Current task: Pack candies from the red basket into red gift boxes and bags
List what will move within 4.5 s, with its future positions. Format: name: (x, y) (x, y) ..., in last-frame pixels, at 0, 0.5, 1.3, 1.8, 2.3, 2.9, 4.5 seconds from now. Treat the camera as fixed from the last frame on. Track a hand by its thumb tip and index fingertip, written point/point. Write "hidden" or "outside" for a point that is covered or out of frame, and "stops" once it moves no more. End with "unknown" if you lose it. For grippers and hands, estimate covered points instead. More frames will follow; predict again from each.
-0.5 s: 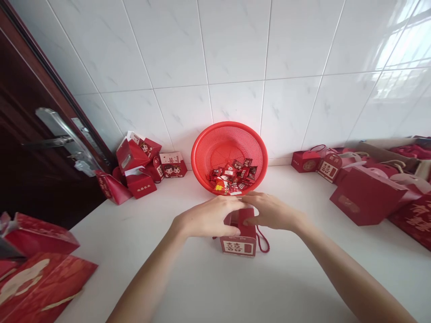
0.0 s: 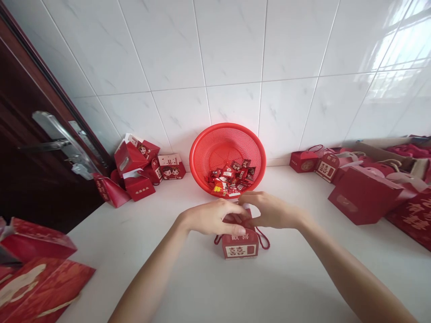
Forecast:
small red gift box with cord handles: (240, 240) (234, 236) (241, 244) (244, 243) (245, 253) (242, 258) (328, 240)
left hand: (248, 230)/(252, 229) (236, 224)/(241, 208) (228, 219)/(235, 221) (231, 226)/(235, 216) (225, 234)/(225, 214) (239, 225)/(251, 209) (221, 216)/(219, 214)
right hand: (248, 221)/(245, 219) (246, 220)/(245, 219) (253, 223)/(252, 215) (256, 235)/(259, 237) (272, 221)/(274, 224) (244, 227)/(246, 220) (353, 204)/(360, 204)

